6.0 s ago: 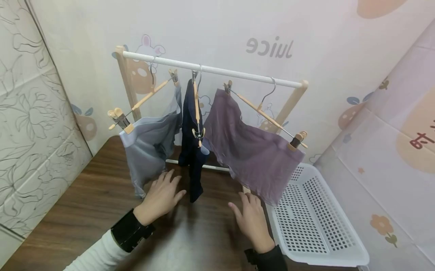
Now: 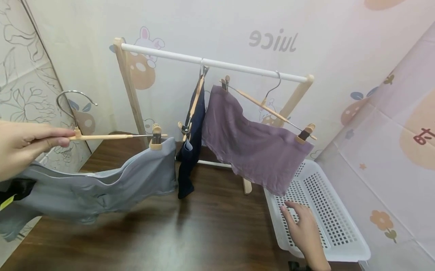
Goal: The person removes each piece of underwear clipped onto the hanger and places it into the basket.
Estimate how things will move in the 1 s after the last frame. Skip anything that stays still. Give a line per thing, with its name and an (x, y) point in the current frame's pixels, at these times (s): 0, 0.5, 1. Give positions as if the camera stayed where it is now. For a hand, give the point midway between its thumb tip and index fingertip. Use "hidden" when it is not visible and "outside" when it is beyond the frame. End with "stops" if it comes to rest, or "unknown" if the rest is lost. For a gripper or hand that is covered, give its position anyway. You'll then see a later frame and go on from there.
wooden clip hanger: (78, 137) (109, 161) (138, 161)
light grey underwear: (95, 192) (116, 217) (141, 207)
left hand: (79, 135) (107, 162) (137, 164)

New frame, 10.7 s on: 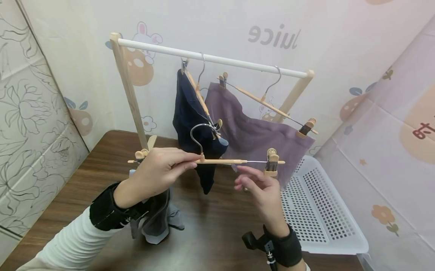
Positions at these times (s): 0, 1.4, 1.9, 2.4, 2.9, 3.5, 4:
wooden clip hanger: (203, 160) (214, 168) (214, 170) (220, 167) (222, 163) stops
light grey underwear: (157, 218) (164, 220) (166, 220) (167, 220) (177, 216) stops
left hand: (204, 163) (216, 170) (217, 173) (221, 171) (222, 167) stops
right hand: (247, 173) (237, 164) (239, 166) (243, 164) (246, 159) stops

